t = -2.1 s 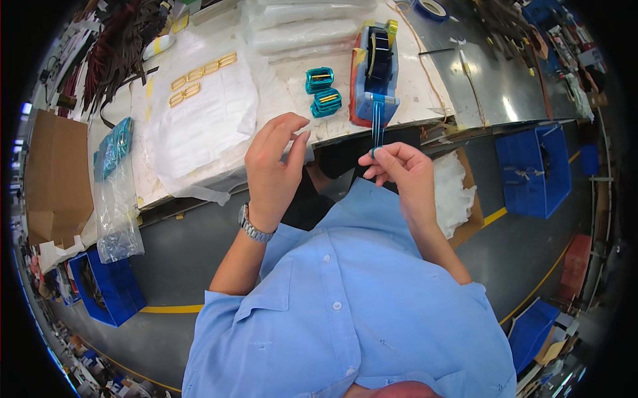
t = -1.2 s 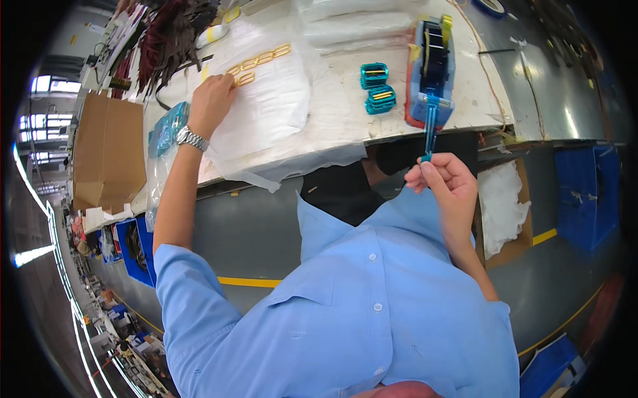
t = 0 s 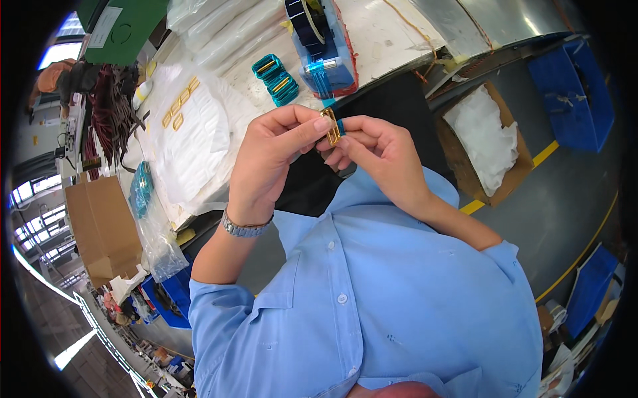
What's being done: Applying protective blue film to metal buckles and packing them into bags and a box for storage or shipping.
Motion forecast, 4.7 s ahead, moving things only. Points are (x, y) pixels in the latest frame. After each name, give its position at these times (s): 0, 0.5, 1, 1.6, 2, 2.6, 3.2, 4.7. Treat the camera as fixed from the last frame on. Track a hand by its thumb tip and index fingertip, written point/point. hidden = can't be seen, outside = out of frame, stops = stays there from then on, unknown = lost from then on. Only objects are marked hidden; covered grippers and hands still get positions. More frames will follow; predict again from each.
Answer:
gold metal buckle: (331, 126) (334, 125) (337, 122) (337, 121) (334, 115) (328, 105) (325, 106) (326, 99)
blue protective film strip: (328, 101) (328, 101) (330, 99) (329, 98) (327, 89) (324, 80) stops
left hand: (321, 121)/(324, 124) (325, 115)/(329, 120) (324, 118)/(333, 119) (331, 117)/(339, 119) (327, 113)/(339, 121) (327, 101)/(336, 110) (327, 125)/(326, 118) (319, 103)/(325, 117)
right hand: (343, 140)/(328, 132) (334, 140)/(329, 135) (340, 136)/(336, 133) (340, 137)/(335, 132) (340, 140)/(341, 133) (331, 123)/(329, 90) (329, 119)/(326, 108) (330, 119)/(320, 101)

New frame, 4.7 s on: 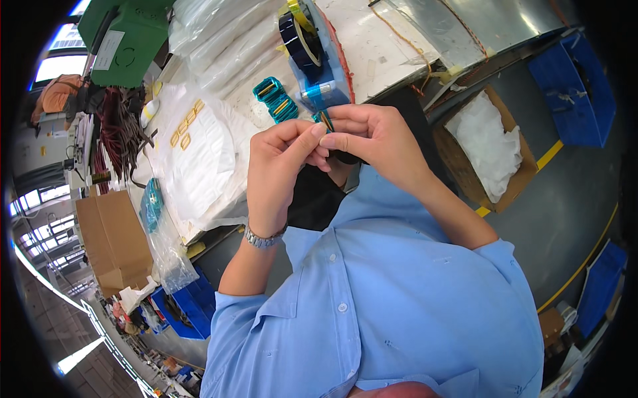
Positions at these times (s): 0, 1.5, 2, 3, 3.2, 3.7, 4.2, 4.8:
gold metal buckle: (323, 122) (321, 166) (312, 167) (278, 105) stops
blue protective film strip: (318, 103) (315, 91) (315, 91) (315, 91) (315, 91) (310, 83) (343, 127) (338, 127)
left hand: (317, 125)/(324, 138) (316, 157)/(321, 171) (318, 179)/(309, 165) (286, 113)/(273, 102) (281, 116)/(269, 107) (268, 142)/(266, 141) (198, 146)/(197, 145) (186, 141)/(184, 139)
right hand: (328, 140)/(319, 122) (326, 182)/(310, 136) (317, 158)/(303, 158) (340, 150)/(324, 145) (366, 95)/(351, 87) (319, 71)/(319, 76) (362, 153)/(360, 163) (354, 164)/(351, 167)

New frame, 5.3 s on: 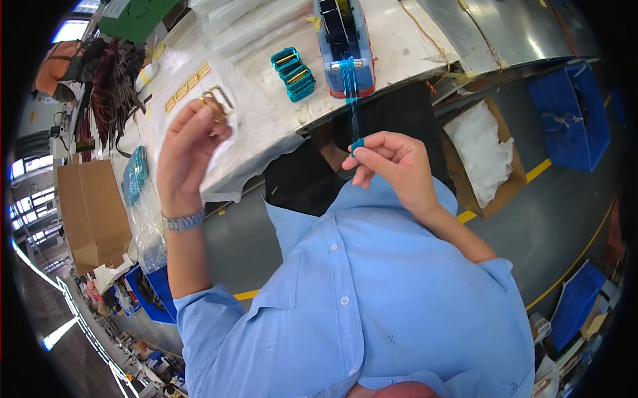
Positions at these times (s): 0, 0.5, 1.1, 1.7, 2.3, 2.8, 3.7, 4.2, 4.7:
gold metal buckle: (217, 101) (345, 140) (347, 139) (351, 139) (353, 135) (355, 136) (349, 133) (353, 123) (350, 114)
blue protective film strip: (353, 109) (349, 107) (349, 106) (350, 104) (351, 103) (350, 102) (348, 98) (349, 89) (348, 83)
left hand: (205, 112)/(212, 109) (335, 147)/(340, 143) (343, 146)/(346, 143) (347, 144)/(350, 144) (351, 139)/(354, 141) (348, 132)/(355, 131) (348, 128)/(354, 137) (351, 120)/(357, 126) (346, 133)/(344, 121)
right hand: (360, 151)/(352, 150) (360, 153)/(352, 147) (362, 155)/(350, 147) (362, 156)/(351, 146) (359, 154)/(351, 142) (364, 153)/(351, 145) (360, 152)/(360, 119) (355, 142)/(352, 103) (355, 127)/(348, 105)

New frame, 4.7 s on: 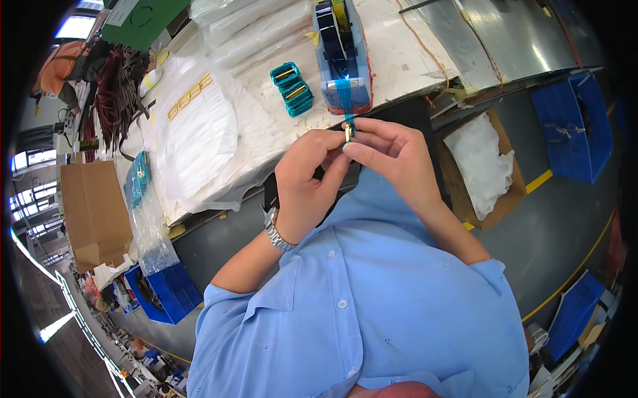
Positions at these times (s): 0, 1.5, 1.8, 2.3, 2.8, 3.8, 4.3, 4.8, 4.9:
gold metal buckle: (348, 131) (341, 119) (344, 116) (344, 111) (348, 155) (293, 92) stops
blue protective film strip: (346, 102) (340, 98) (342, 95) (343, 91) (340, 85) (340, 85) (340, 85) (345, 70) (351, 91)
left hand: (343, 151)/(341, 139) (337, 113)/(337, 131) (336, 102)/(331, 121) (343, 138)/(342, 109) (345, 164)/(345, 141) (295, 103)/(284, 88) (238, 102)/(234, 100) (185, 101)/(186, 101) (187, 95)/(187, 96)
right hand: (351, 146)/(345, 123) (343, 136)/(342, 118) (344, 129)/(344, 105) (343, 118)/(340, 103) (360, 158)/(355, 144) (339, 149)/(328, 141) (396, 79)/(385, 72) (357, 79)/(354, 86) (361, 104)/(359, 111)

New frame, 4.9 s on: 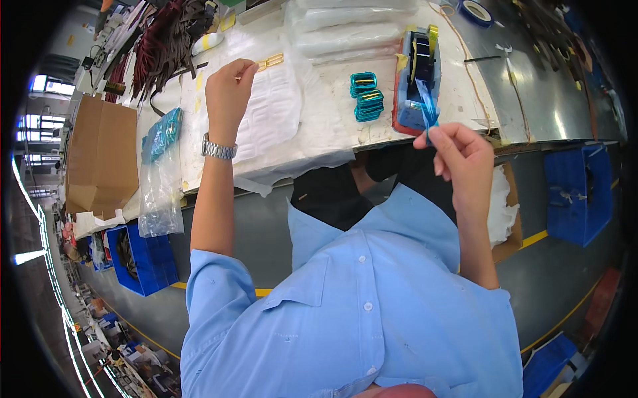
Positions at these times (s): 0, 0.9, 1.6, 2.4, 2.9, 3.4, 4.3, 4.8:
gold metal buckle: (274, 60) (265, 41) (404, 157) (405, 154) (408, 154) (405, 151) (412, 135) (415, 144)
blue protective film strip: (428, 114) (413, 135) (411, 136) (413, 130) (417, 128) (417, 125) (418, 114) (425, 121)
left hand: (255, 65)/(253, 66) (254, 43)/(260, 44) (404, 152)/(401, 155) (402, 147)/(399, 153) (404, 149)/(409, 148) (400, 146)/(404, 151) (403, 150)/(400, 155) (410, 160)/(413, 155)
right hand: (432, 128)/(425, 134) (409, 167)/(405, 164) (408, 171)/(397, 158) (407, 166)/(398, 155) (414, 166)/(401, 157) (413, 172)/(400, 162) (410, 151)/(410, 125) (415, 156)/(410, 141)

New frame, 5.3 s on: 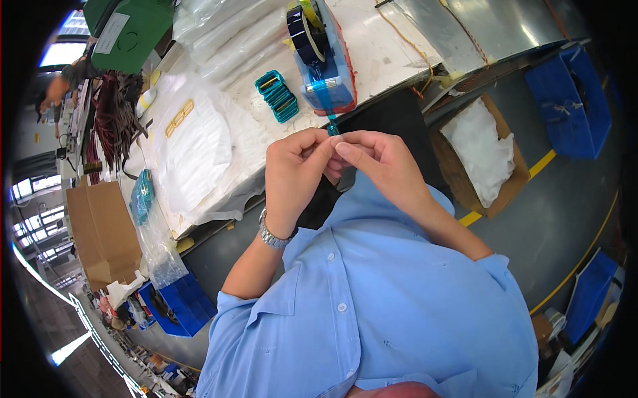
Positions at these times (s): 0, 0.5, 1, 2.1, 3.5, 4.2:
gold metal buckle: (333, 132) (333, 133) (331, 129) (347, 155) (331, 171) (323, 165)
blue protective film strip: (327, 105) (326, 103) (325, 100) (320, 85) stops
left hand: (335, 139)/(339, 146) (335, 133)/(336, 145) (330, 124)/(324, 139) (344, 166)/(342, 141) (332, 183)/(319, 158) (317, 175)/(310, 154)
right hand: (341, 145)/(334, 151) (343, 156)/(335, 144) (334, 149)/(325, 114) (354, 149)/(350, 145) (333, 154)/(329, 161) (326, 152)/(324, 157)

